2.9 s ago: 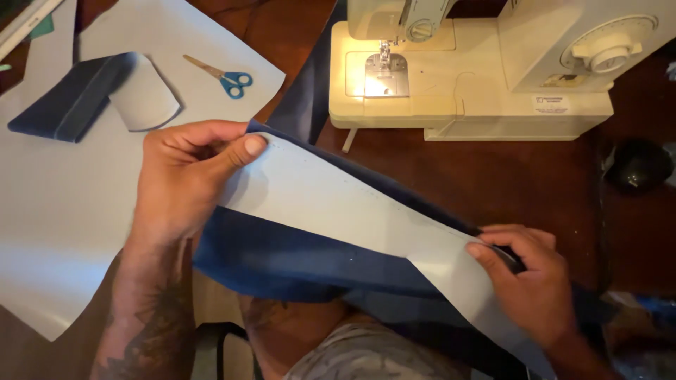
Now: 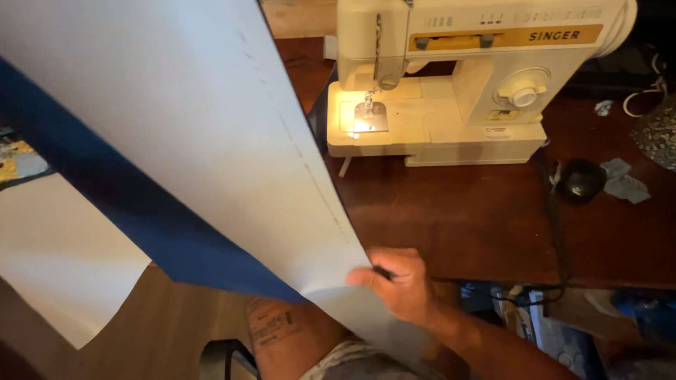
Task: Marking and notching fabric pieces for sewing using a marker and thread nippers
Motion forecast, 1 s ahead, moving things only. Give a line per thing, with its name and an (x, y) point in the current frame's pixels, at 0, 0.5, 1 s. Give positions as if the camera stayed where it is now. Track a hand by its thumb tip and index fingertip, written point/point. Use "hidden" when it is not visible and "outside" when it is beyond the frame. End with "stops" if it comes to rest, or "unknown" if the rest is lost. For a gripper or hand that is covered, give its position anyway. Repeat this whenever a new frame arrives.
right hand: (349, 280)/(377, 284) (348, 265)/(361, 273) (396, 350)/(406, 343)

